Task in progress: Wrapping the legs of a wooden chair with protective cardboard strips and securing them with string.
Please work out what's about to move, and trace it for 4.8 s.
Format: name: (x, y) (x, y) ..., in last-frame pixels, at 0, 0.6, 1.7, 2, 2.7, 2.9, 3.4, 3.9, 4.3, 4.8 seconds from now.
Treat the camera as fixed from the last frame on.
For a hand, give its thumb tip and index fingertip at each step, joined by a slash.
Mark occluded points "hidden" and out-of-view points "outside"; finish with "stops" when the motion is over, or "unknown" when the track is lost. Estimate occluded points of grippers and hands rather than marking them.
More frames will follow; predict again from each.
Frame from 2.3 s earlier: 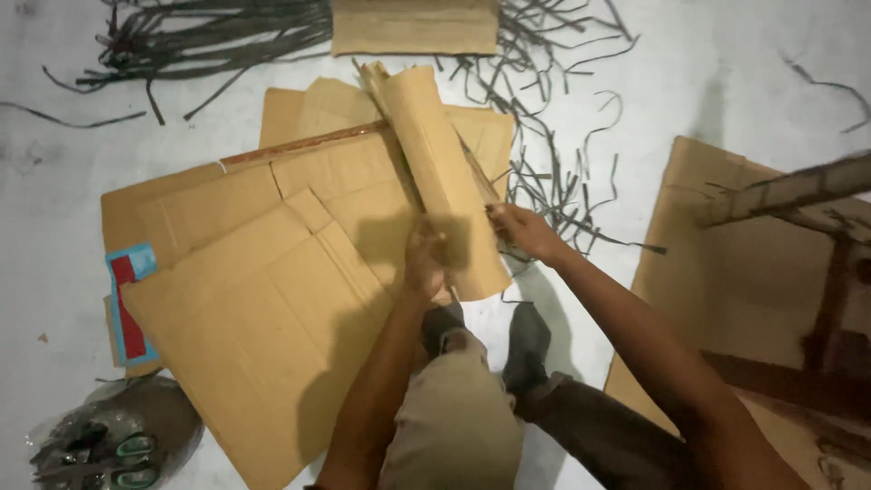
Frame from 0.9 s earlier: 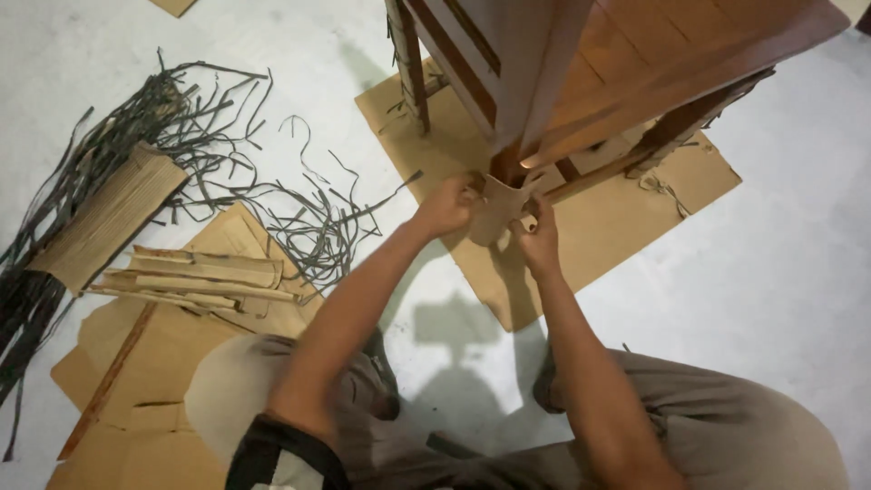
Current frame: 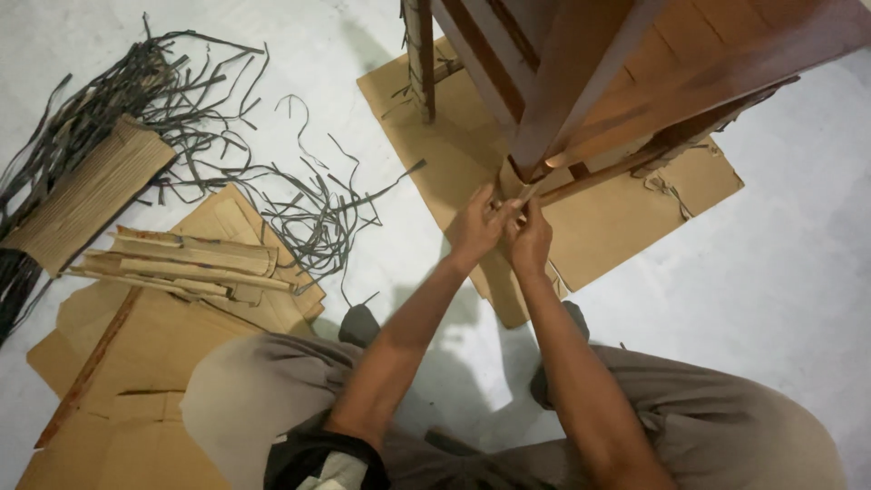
black string: hidden (341, 292) (355, 264) (457, 256) (567, 231) (568, 213) (550, 181) (530, 186) (477, 164) (482, 165)
left hand: (515, 204)/(500, 194) (426, 254)/(419, 244) (370, 282)/(360, 274) (451, 277)/(457, 271) (501, 231)/(474, 200) (535, 207)/(494, 172) (550, 197)/(504, 155) (511, 197)/(507, 199) (504, 217)/(506, 216) (482, 166)/(479, 171)
right hand: (509, 213)/(523, 195) (492, 211)/(542, 189) (511, 249)/(544, 240) (480, 253)/(472, 254) (576, 234)/(569, 242) (578, 218)/(572, 223) (554, 189)/(552, 193) (499, 194)/(519, 180) (499, 194)/(503, 188) (501, 191)/(502, 184)

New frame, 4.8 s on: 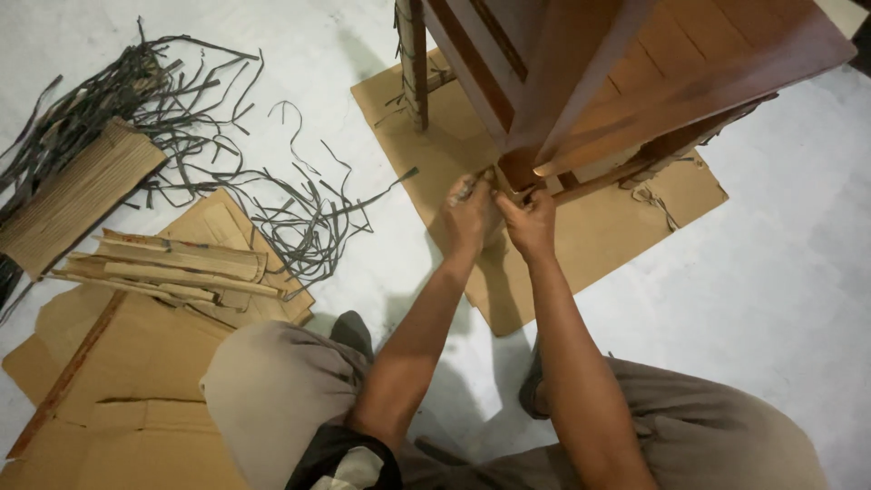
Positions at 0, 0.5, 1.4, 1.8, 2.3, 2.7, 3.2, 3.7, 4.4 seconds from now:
black string: (487, 174) (491, 189) (493, 194) (501, 199) (505, 205) (498, 207) (504, 210) (499, 205) (503, 201)
left hand: (486, 175)/(482, 179) (489, 186)/(485, 186) (497, 196)/(490, 200) (504, 203)/(498, 209) (505, 212)/(498, 214) (506, 217)/(500, 214) (489, 213)/(493, 215) (493, 208)/(496, 213) (501, 199)/(503, 206)
right hand: (504, 199)/(506, 192) (502, 196)/(513, 184) (508, 197)/(522, 196) (505, 199)/(528, 196) (514, 204)/(511, 207) (509, 201)/(506, 200) (508, 203)/(507, 201) (515, 212)/(517, 207) (518, 211)/(516, 207)

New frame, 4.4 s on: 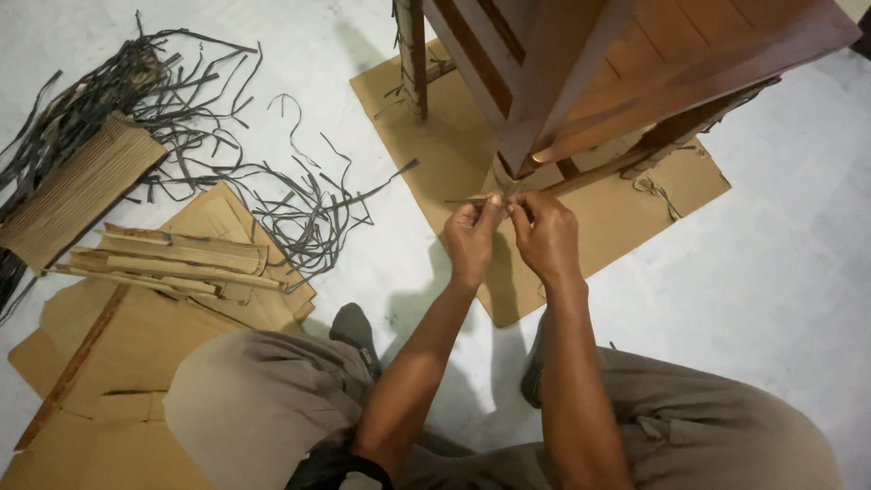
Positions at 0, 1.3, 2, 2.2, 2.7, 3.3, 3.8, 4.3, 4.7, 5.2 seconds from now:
black string: (498, 199) (506, 196) (507, 190) (508, 189) (508, 189) (500, 194) (505, 196) (512, 193) stops
left hand: (496, 197)/(499, 204) (506, 210)/(503, 201) (478, 190)/(476, 196) (480, 182)/(476, 188) (480, 198)/(479, 197) (503, 205)/(502, 204) (496, 196)/(509, 190) (505, 194)/(509, 191) stops
right hand: (513, 208)/(512, 205) (516, 208)/(512, 200) (532, 199)/(538, 197) (535, 197)/(541, 197) (524, 209)/(525, 197) (503, 203)/(503, 194) (512, 202)/(510, 198) (521, 197)/(530, 195) (518, 199)/(518, 189) (515, 201)/(515, 192)

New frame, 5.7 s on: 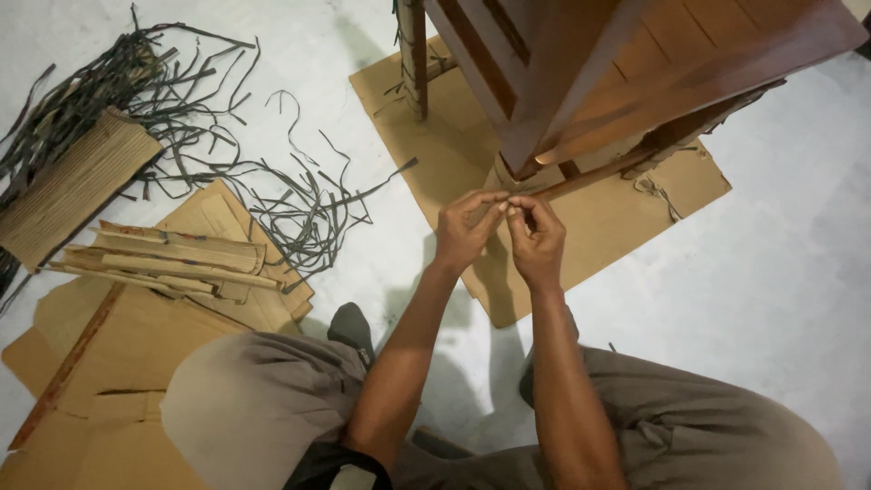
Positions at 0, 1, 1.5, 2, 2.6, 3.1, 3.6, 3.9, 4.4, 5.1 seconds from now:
black string: hidden hidden hidden hidden hidden (310, 267) (376, 269) (458, 257) (559, 232) (515, 219)
left hand: (502, 205)/(506, 198) (487, 190)/(489, 184) (496, 192)/(494, 186) (495, 184)/(496, 183) (419, 240)/(416, 235) (349, 259)/(342, 250) (400, 255)/(405, 256) (459, 288)/(459, 281) (488, 232)/(471, 203) (508, 209)/(492, 175)
right hand: (513, 210)/(510, 201) (524, 206)/(525, 207) (524, 206)/(527, 214) (525, 213)/(523, 220) (460, 271)/(464, 267) (417, 325)/(429, 301) (434, 290)/(427, 289) (478, 247)/(470, 247) (560, 240)/(555, 242) (508, 218)/(511, 198)

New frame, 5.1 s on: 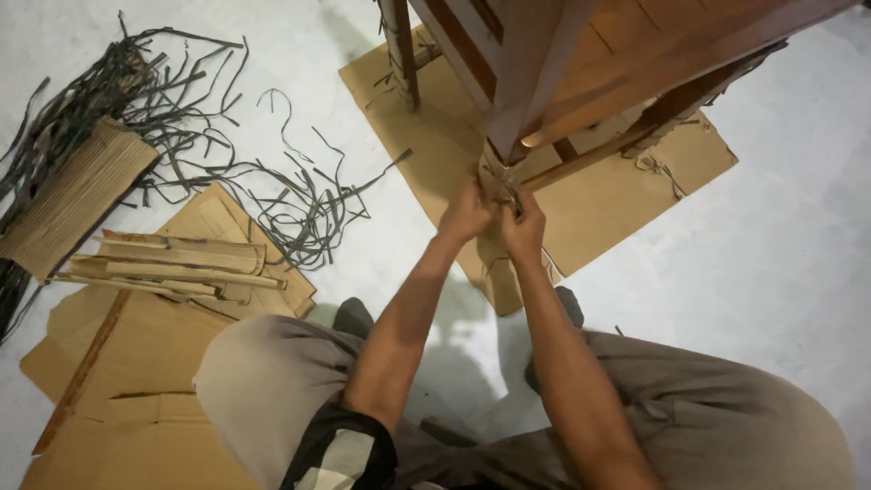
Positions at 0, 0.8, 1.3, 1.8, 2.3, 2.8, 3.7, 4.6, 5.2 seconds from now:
curled cardboard strip: (495, 181) (487, 189) (478, 169) stops
black string: (513, 207) (508, 215) (485, 223) (485, 209) (481, 212) (480, 210) (487, 210) (486, 203) (481, 190)
left hand: (506, 198)/(488, 163) (474, 162)/(483, 169) (464, 193)/(466, 198) (492, 212)/(489, 209) (490, 211)/(487, 208) (487, 216)/(487, 210) (481, 220)/(483, 214) (484, 196)/(484, 197) (483, 213)/(483, 199)
right hand: (506, 206)/(509, 186) (483, 205)/(499, 207) (498, 205)/(513, 192) (492, 213)/(488, 210) (485, 226)/(482, 228) (489, 196)/(489, 198) (498, 206)/(492, 197) (493, 202)/(493, 205) (496, 203)/(489, 199)

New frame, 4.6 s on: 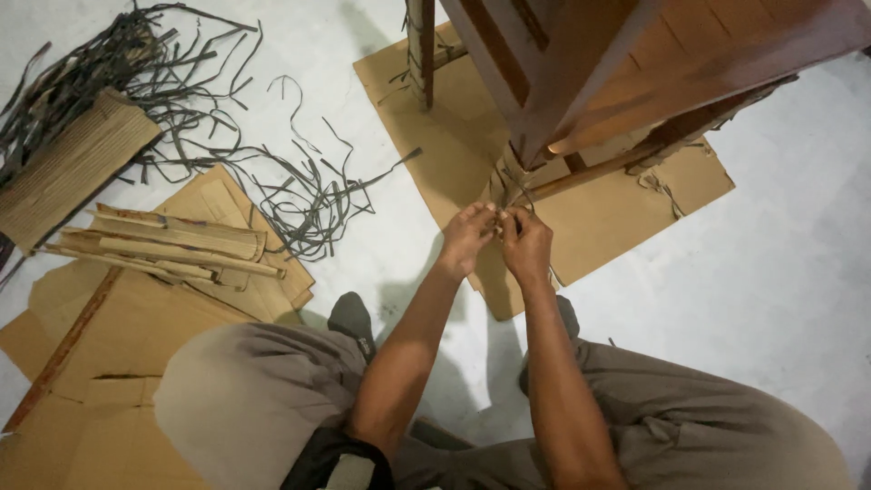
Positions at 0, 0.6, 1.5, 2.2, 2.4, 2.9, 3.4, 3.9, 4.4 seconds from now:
black string: (497, 214) (494, 201) (498, 201) (504, 194) (504, 197) (497, 209) (507, 201) (522, 207) (506, 200)
left hand: (494, 206)/(494, 208) (492, 223)/(493, 210) (473, 201)/(471, 210) (483, 189)/(480, 181) (480, 198)/(479, 196) (489, 214)/(490, 214) (503, 201)/(502, 204) stops
right hand: (504, 214)/(504, 217) (507, 214)/(500, 210) (529, 209)/(536, 210) (533, 217)/(520, 209) (528, 214)/(522, 201) (507, 218)/(500, 201) (508, 212)/(504, 206) (507, 212)/(502, 213) (506, 212)/(510, 204)

